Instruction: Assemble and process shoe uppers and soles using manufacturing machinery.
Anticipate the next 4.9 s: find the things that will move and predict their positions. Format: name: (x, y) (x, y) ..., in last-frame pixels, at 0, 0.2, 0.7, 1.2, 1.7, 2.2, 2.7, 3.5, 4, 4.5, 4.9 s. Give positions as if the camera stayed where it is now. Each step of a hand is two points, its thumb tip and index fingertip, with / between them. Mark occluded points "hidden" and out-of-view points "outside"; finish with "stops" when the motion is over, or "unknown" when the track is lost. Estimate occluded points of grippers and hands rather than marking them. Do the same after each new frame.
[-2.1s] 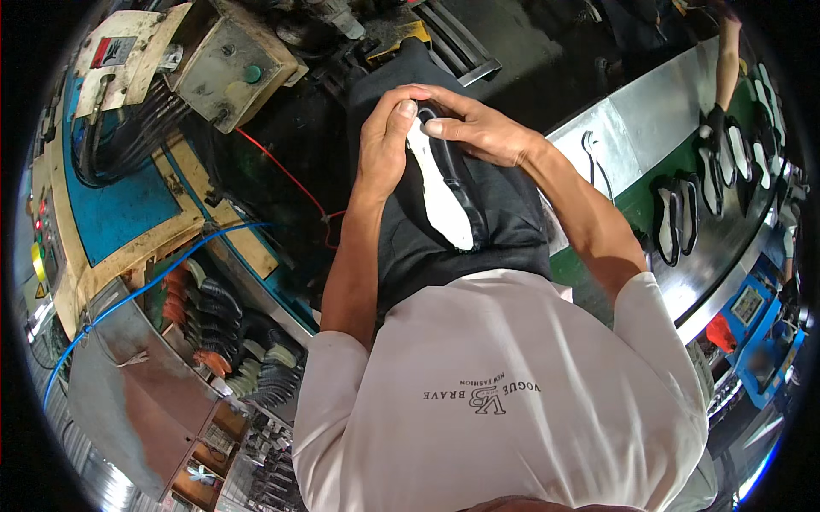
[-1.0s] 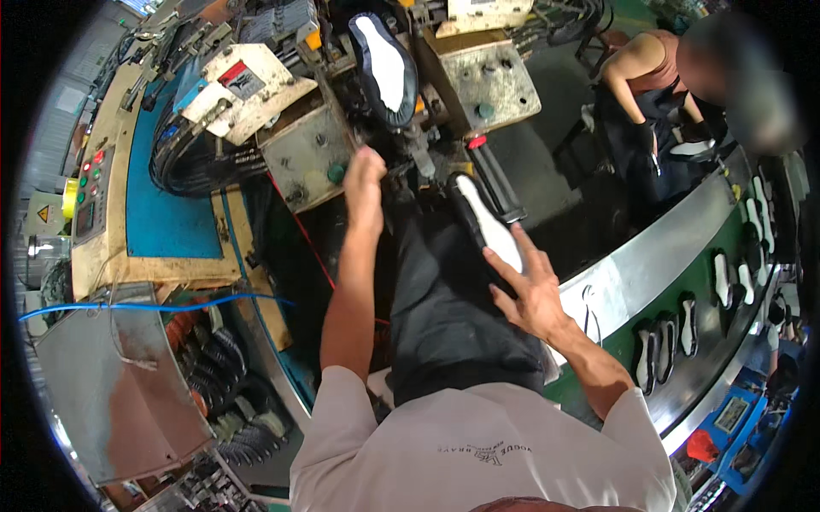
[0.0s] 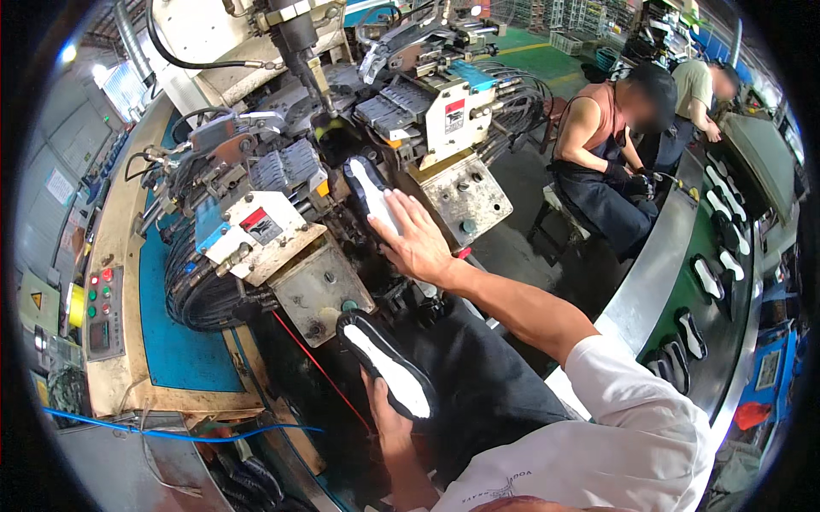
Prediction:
black shoe on green last with white insole: (386, 366) (404, 367) (429, 334) (411, 328) (355, 470) outside outside hidden hidden hidden hidden
black shoe on green last with white insole: (640, 405) (640, 405) (640, 405) (640, 405) (640, 405) (640, 405) (640, 405) (640, 405) (640, 405) (637, 434) (632, 418)
left hand: (380, 382)/(369, 354) (398, 384)/(386, 354) (425, 358)/(401, 331) (429, 366)/(382, 339) (384, 476)/(346, 488) outside outside outside (453, 374)/(458, 360) (536, 375)/(544, 369) (597, 376)/(600, 363)
right hand: (388, 249)/(372, 216) (388, 245)/(375, 215) (348, 177)/(340, 157) (335, 168)/(325, 150) (453, 341)/(439, 331) (458, 335)/(449, 327) (466, 334)/(459, 327) (473, 372)/(463, 362) (656, 360)/(657, 351) (625, 460)/(648, 444) (611, 431)/(626, 421)

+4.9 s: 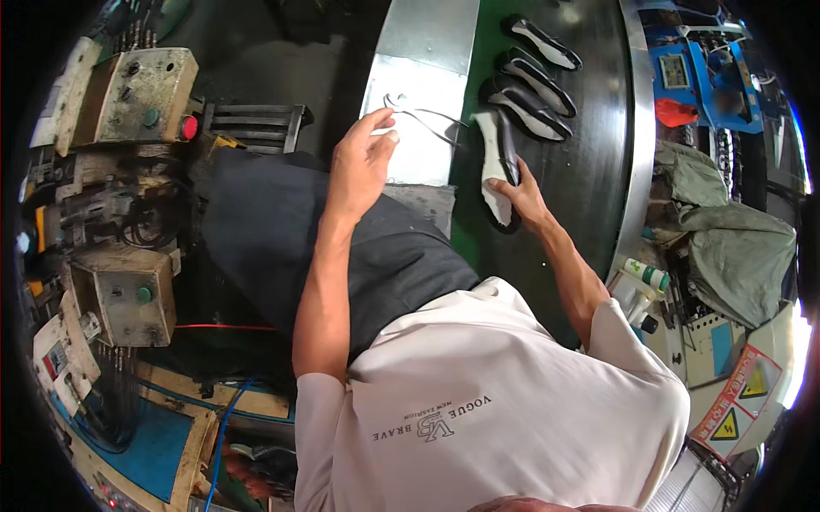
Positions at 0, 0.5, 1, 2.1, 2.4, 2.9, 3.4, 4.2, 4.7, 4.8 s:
black shoe on green last with white insole: hidden (60, 234) (60, 234) (60, 234) (60, 234) (60, 234) (60, 234) (60, 234) (86, 298) (103, 331)
black shoe on green last with white insole: (498, 166) (241, 217) (260, 267) (293, 269) (303, 261) (311, 254) (315, 254) (166, 204) (45, 226) (46, 228)
left hand: (394, 137)/(391, 116) (245, 259)/(197, 228) (265, 288)/(214, 277) (216, 251)/(237, 226) (221, 242)/(236, 210) (238, 226)/(231, 197) (237, 218)/(252, 189) (92, 272)/(94, 271) (87, 308)/(87, 278) (108, 359)/(108, 299)
right hand: (491, 183)/(509, 157) (304, 223)/(257, 156) (296, 247)/(244, 214) (228, 257)/(221, 236) (233, 232)/(234, 225) (237, 212)/(237, 211) (251, 215)/(242, 207) (254, 217)/(196, 218) (89, 221)/(55, 235) (87, 222)/(55, 234)

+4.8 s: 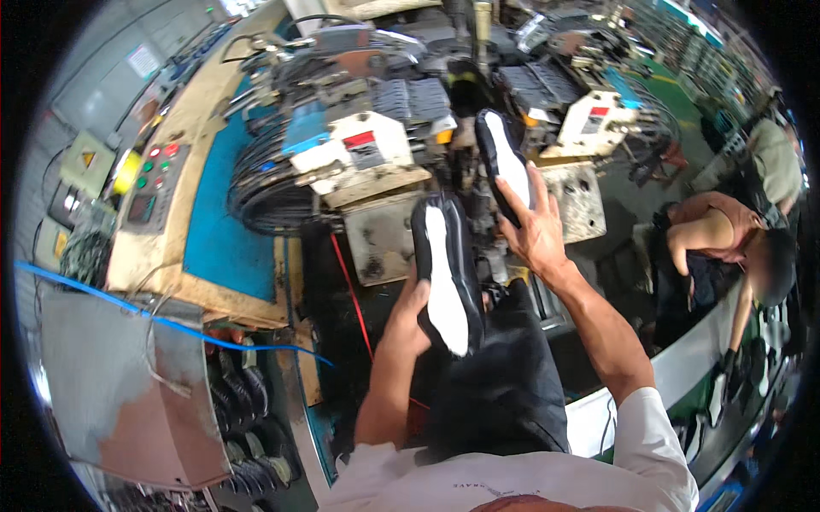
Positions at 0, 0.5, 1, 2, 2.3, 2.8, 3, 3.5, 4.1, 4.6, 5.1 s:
black shoe on green last with white insole: (447, 275) (452, 341) (479, 320) (350, 464) outside outside outside outside hidden hidden hidden
black shoe on green last with white insole: (506, 166) (486, 170) hidden hidden hidden hidden hidden hidden hidden hidden hidden
black shoe on green last with white insole: (632, 470) (632, 470) (632, 470) (632, 470) (632, 470) (632, 470) (632, 470) (632, 470) (632, 470) (657, 478) (636, 439)
left hand: (421, 282)/(457, 263) (435, 344)/(447, 319) (463, 319)/(465, 304) (340, 463)/(322, 456) outside outside outside (293, 509)/(280, 499) (306, 431)/(309, 424) (541, 375)/(545, 367) (591, 465)/(617, 419)
right hand: (507, 220)/(500, 180) (492, 221)/(485, 183) (465, 136)/(463, 109) (510, 332)/(506, 317) (509, 327)/(503, 317) (503, 329)/(498, 321) (522, 322)/(517, 313) (647, 379)/(645, 375) (595, 501)/(614, 499) (585, 492)/(593, 499) (649, 442)/(678, 440)

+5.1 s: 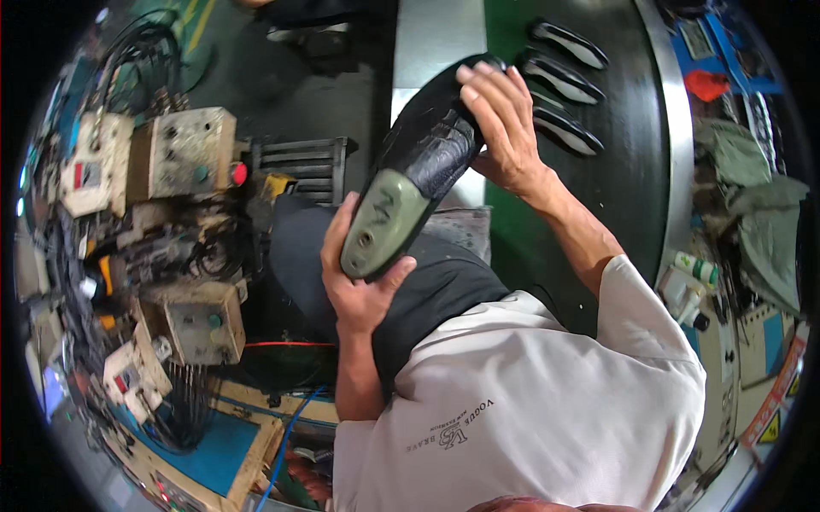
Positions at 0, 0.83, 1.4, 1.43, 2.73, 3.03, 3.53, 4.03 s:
black shoe on green last with white insole: (420, 166) (313, 215) (297, 276) (297, 280) (320, 292) (311, 299) (335, 299) (322, 286)
left hand: (415, 261)/(349, 210) (367, 301)/(307, 342) (288, 346)/(236, 323) (279, 347)/(226, 317) (279, 329)/(242, 323) (309, 357)/(243, 333) (331, 337)/(282, 325) (307, 333)/(268, 309)
right hand: (454, 134)/(464, 91) (294, 166)/(265, 139) (346, 285)/(306, 244) (351, 301)/(319, 251) (356, 313)/(327, 271) (346, 292)/(297, 257) (360, 287)/(314, 260) (355, 287)/(310, 253)

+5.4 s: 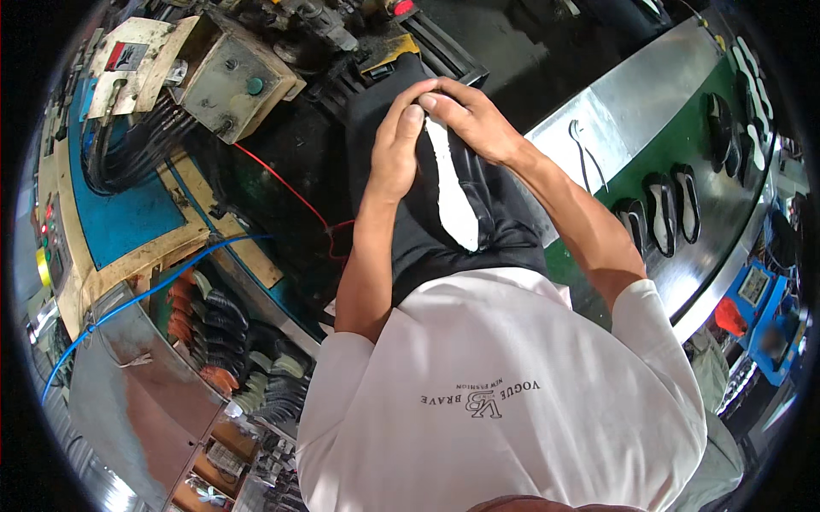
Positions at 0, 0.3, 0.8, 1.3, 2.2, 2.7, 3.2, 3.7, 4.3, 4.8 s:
black shoe on green last with white insole: outside outside outside outside outside outside outside (201, 114) (325, 155) (319, 148)
black shoe on green last with white insole: (452, 179) (457, 185) (461, 180) (464, 180) (462, 177) (400, 144) outside outside outside outside
left hand: (408, 102)/(434, 87) (426, 107)/(439, 84) (439, 91)/(459, 83) (442, 99)/(455, 96) (442, 106)/(445, 94) (334, 99)/(347, 97) outside (251, 138)/(253, 119) (345, 171)/(328, 165) (338, 168)/(326, 161)
right hand: (424, 101)/(416, 97) (429, 100)/(417, 98) (441, 92)/(428, 92) (448, 116)/(433, 89) (451, 117)/(430, 95) (448, 199)/(403, 173) (428, 34)/outside outside (325, 17)/outside (332, 26)/(333, 18)

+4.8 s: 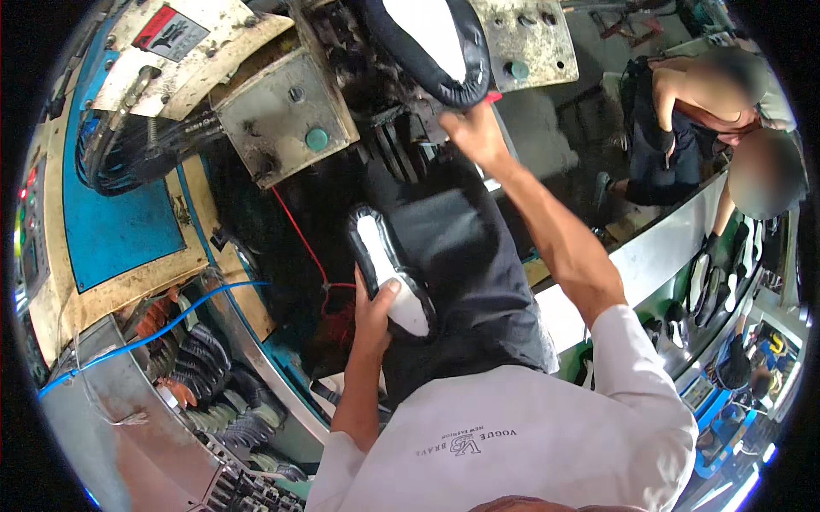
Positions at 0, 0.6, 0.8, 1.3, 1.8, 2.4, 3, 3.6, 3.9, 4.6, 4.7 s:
black shoe on green last with white insole: (391, 273) (390, 272) (386, 270) (434, 221) (384, 263) (309, 438) (292, 455) (276, 455) (268, 454) (260, 462) (260, 462)
black shoe on green last with white insole: (429, 41) outside outside hidden hidden hidden hidden hidden hidden hidden hidden
left hand: (396, 287)/(373, 257) (393, 285)/(376, 252) (390, 286)/(384, 253) (395, 227)/(461, 230) (372, 274)/(369, 237) (301, 435)/(285, 443) (314, 460)/(293, 448) (297, 460)/(276, 448) (288, 459)/(270, 448) (271, 470)/(265, 477) (282, 435)/(275, 438)
right hand: (439, 115)/(439, 100) (401, 60)/(383, 7) (395, 29)/outside outside unknown

